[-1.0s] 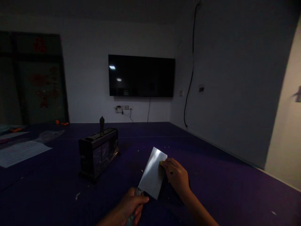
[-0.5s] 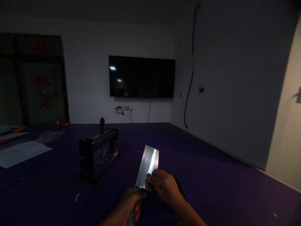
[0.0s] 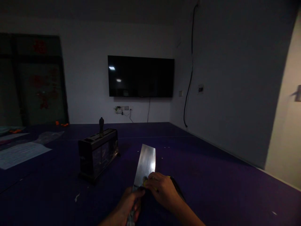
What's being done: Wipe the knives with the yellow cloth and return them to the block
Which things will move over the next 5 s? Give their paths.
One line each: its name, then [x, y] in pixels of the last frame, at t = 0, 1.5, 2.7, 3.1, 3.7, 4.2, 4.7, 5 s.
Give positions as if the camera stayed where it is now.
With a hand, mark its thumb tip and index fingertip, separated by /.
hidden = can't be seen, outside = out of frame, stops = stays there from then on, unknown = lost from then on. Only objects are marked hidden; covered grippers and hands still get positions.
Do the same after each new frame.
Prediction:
steel cleaver with patterned handle: [143, 173] [154, 183] [146, 175] [150, 178] [152, 182] [153, 183] [147, 177] [143, 173]
yellow and grey cloth: [145, 181] [173, 167] [152, 169] [155, 165] [160, 159] [163, 157] [153, 166] [146, 174]
left hand: [145, 189]/[138, 205] [150, 204]/[144, 205] [147, 191]/[144, 197] [148, 199]/[147, 203] [149, 200]/[147, 202] [149, 202]/[146, 203] [147, 194]/[145, 198] [144, 191]/[138, 206]
right hand: [147, 184]/[145, 189] [170, 163]/[167, 159] [156, 173]/[148, 170] [163, 170]/[156, 163] [164, 168]/[158, 160] [168, 166]/[161, 156] [159, 174]/[150, 165] [154, 182]/[142, 175]

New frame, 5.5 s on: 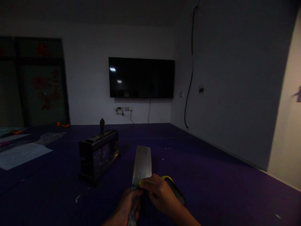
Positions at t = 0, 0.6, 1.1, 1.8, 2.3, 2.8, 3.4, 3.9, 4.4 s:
steel cleaver with patterned handle: [141, 173] [143, 174] [149, 179] [157, 189] [157, 190] [157, 190] [153, 187] [150, 182] [145, 178]
yellow and grey cloth: [171, 185] [172, 185] [152, 173] [166, 158] [163, 160] [165, 158] [158, 163] [176, 180] [172, 182]
left hand: [142, 188]/[139, 201] [144, 192]/[140, 205] [148, 199]/[144, 206] [149, 210]/[146, 205] [150, 210]/[147, 205] [147, 213]/[146, 205] [150, 207]/[147, 205] [147, 204]/[147, 204] [147, 196]/[143, 208]
right hand: [151, 192]/[138, 187] [151, 189]/[140, 188] [159, 176]/[149, 173] [171, 165]/[164, 158] [167, 167]/[160, 159] [169, 166]/[163, 158] [163, 171]/[155, 162] [157, 175]/[148, 168] [151, 182]/[141, 175]

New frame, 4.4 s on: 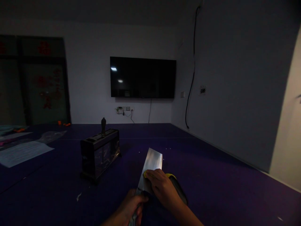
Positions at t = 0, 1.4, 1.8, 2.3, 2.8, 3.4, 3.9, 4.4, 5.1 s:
steel cleaver with patterned handle: [146, 178] [151, 173] [146, 173] [148, 175] [155, 186] [158, 189] [154, 183] [151, 180] [146, 176]
yellow and grey cloth: [174, 181] [171, 184] [171, 184] [173, 182] [158, 164] [167, 157] [168, 158] [164, 160] [158, 166]
left hand: [148, 196]/[144, 207] [148, 198]/[145, 209] [146, 190]/[142, 207] [147, 194]/[141, 209] [149, 208]/[148, 205] [147, 210]/[147, 204] [147, 205]/[145, 203] [147, 200]/[145, 200] [147, 193]/[141, 204]
right hand: [152, 181]/[142, 174] [147, 188]/[138, 184] [146, 190]/[138, 188] [151, 183]/[143, 183] [164, 170]/[155, 164] [172, 164]/[165, 157] [173, 165]/[165, 158] [171, 168]/[163, 159] [165, 173]/[154, 165]

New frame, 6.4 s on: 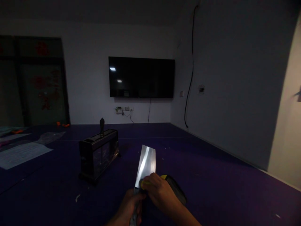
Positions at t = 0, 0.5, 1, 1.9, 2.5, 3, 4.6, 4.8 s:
steel cleaver with patterned handle: [144, 173] [151, 171] [156, 187] [154, 183] [151, 180] [149, 178] [125, 123] [111, 109]
yellow and grey cloth: [171, 184] [170, 182] [161, 161] [168, 158] [163, 162] [158, 166] [184, 184] [185, 185]
left hand: [145, 192]/[141, 208] [148, 199]/[146, 208] [148, 209]/[148, 207] [148, 203]/[145, 202] [148, 200]/[145, 200] [146, 199]/[145, 199] [110, 131]/[108, 124] [98, 112]/[96, 106]
right hand: [146, 190]/[141, 190] [146, 185]/[140, 182] [166, 167]/[158, 161] [172, 164]/[166, 157] [169, 168]/[160, 161] [164, 172]/[154, 166] [166, 172]/[157, 168] [165, 173]/[157, 169]

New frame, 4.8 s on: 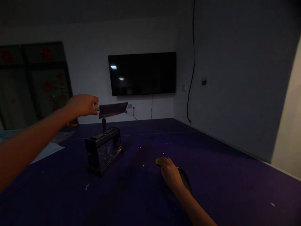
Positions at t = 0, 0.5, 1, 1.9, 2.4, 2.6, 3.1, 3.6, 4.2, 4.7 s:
steel cleaver with patterned handle: [110, 110] [94, 118] [99, 119] [107, 121] [112, 116] [111, 118] [114, 126] stops
yellow and grey cloth: [181, 176] [181, 175] [181, 176] [181, 175] [180, 174] [180, 174] [180, 174] [180, 175] [158, 163] [152, 170]
black-handled honing steel: [104, 127] [104, 127] [104, 127] [104, 127] [104, 127] [104, 127] [105, 123] [107, 120] [141, 156] [147, 171]
left hand: [98, 113]/[95, 108] [79, 110]/[80, 111] unknown
right hand: [163, 166]/[155, 162] [163, 167]/[155, 163] [163, 166]/[156, 163] [163, 167]/[154, 164] [163, 167]/[154, 165] [162, 166]/[154, 165] [162, 167]/[154, 165] [161, 167]/[153, 165] [160, 160]/[157, 157] [153, 164]/[149, 167]

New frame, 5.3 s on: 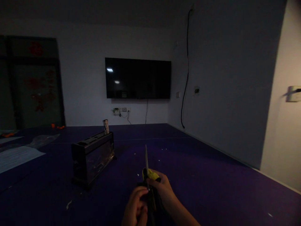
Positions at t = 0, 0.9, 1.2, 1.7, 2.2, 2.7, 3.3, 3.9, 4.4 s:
yellow and grey cloth: [152, 177] [146, 181] [147, 185] [146, 185] [146, 185] [147, 185] [148, 184] [152, 182] [157, 183]
black-handled honing steel: [148, 178] [146, 174] [148, 175] [147, 176] [147, 176] [148, 176] [149, 175] [152, 176] [154, 177]
left hand: [146, 207]/[148, 195] [145, 199]/[150, 206] [147, 202]/[152, 203] [146, 200]/[151, 197] [147, 201]/[152, 200] [147, 201]/[151, 211] [148, 202]/[154, 201] [150, 203]/[154, 202] [151, 204]/[155, 207]
right hand: [147, 179]/[147, 172] [146, 179]/[140, 178] [146, 186]/[143, 186] [144, 180]/[142, 187] [145, 182]/[142, 187] [145, 184]/[143, 187] [146, 179]/[145, 184] [151, 174]/[149, 180] [155, 169]/[154, 176]

